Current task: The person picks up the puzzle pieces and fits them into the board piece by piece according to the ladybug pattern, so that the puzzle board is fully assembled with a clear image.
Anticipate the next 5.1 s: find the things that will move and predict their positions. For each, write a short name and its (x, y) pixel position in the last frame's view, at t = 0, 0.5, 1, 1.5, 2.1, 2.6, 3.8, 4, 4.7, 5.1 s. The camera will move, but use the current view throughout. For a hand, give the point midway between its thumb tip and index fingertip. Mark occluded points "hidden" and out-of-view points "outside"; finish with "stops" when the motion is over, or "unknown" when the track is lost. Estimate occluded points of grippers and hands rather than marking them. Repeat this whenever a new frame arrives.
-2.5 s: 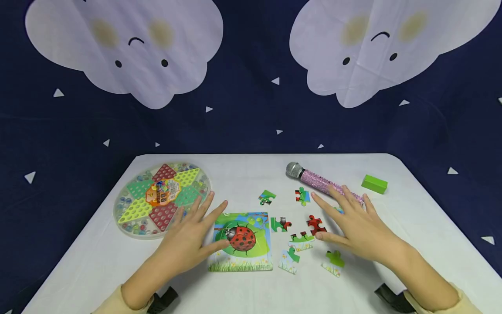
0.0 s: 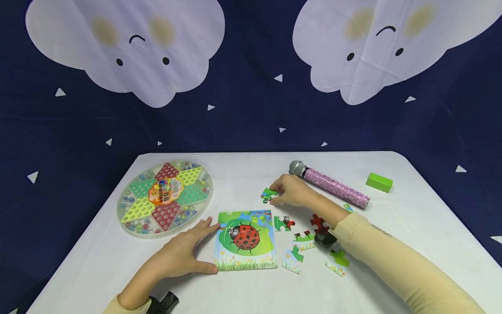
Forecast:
green corner puzzle piece with antennae: (269, 195) (268, 198) (266, 198) (257, 201) (246, 210) (237, 217) (227, 221) stops
right hand: (270, 197) (271, 200) (270, 199) (261, 202) (250, 211) (243, 217) (235, 227) stops

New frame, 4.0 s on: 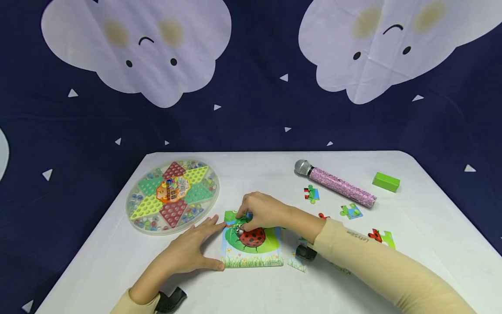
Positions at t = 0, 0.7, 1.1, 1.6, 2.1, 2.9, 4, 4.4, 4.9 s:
right hand: (240, 225) (237, 225) (237, 225) (237, 225) (238, 225) (249, 216) (289, 181) (305, 179) (309, 187)

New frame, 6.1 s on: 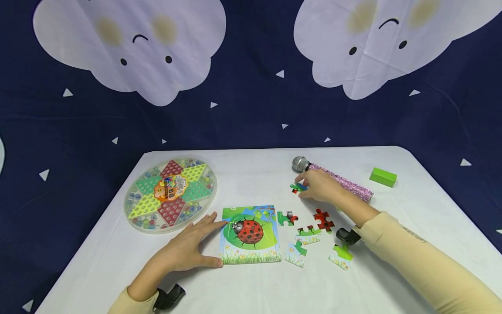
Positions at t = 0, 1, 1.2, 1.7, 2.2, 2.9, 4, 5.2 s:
blue, green and red edge puzzle piece: (299, 188) (297, 190) (297, 190) (288, 192) (272, 200) (255, 213) (250, 215) (250, 215)
right hand: (298, 190) (300, 193) (300, 194) (291, 196) (274, 203) (259, 216) (249, 220) (249, 221)

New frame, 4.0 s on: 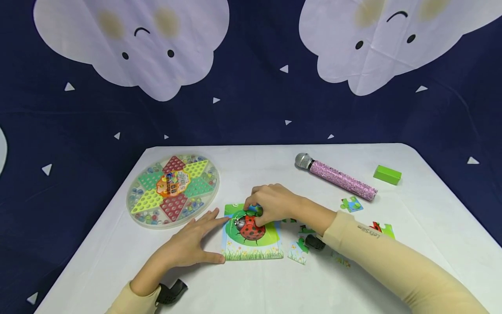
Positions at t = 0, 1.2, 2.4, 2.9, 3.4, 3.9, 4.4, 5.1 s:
right hand: (251, 218) (251, 218) (263, 199) (284, 194) (300, 189) (326, 188) (346, 200) (350, 206)

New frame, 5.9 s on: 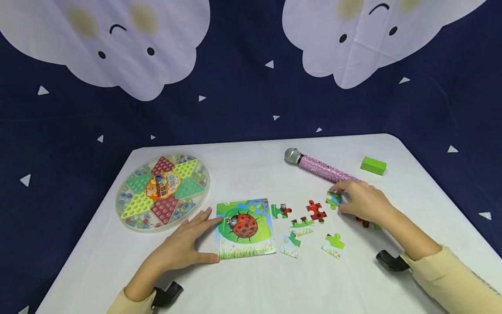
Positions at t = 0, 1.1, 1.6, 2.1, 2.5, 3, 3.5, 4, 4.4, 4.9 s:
blue corner puzzle piece with green leaves: (334, 200) (322, 194) (308, 193) (294, 195) (282, 197) (268, 202) (262, 207) stops
right hand: (336, 201) (325, 196) (313, 194) (301, 197) (288, 199) (273, 205) (265, 210) (261, 214) stops

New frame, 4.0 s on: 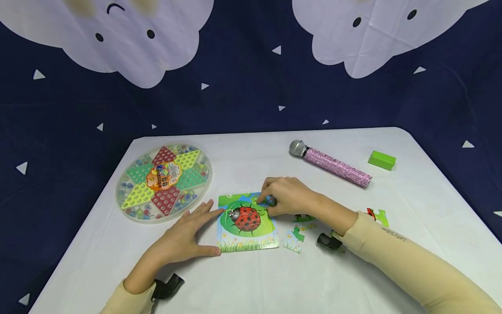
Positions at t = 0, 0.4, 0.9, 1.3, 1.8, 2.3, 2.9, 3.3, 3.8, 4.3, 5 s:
right hand: (265, 208) (264, 209) (263, 210) (262, 207) (267, 196) (282, 192) (285, 207) stops

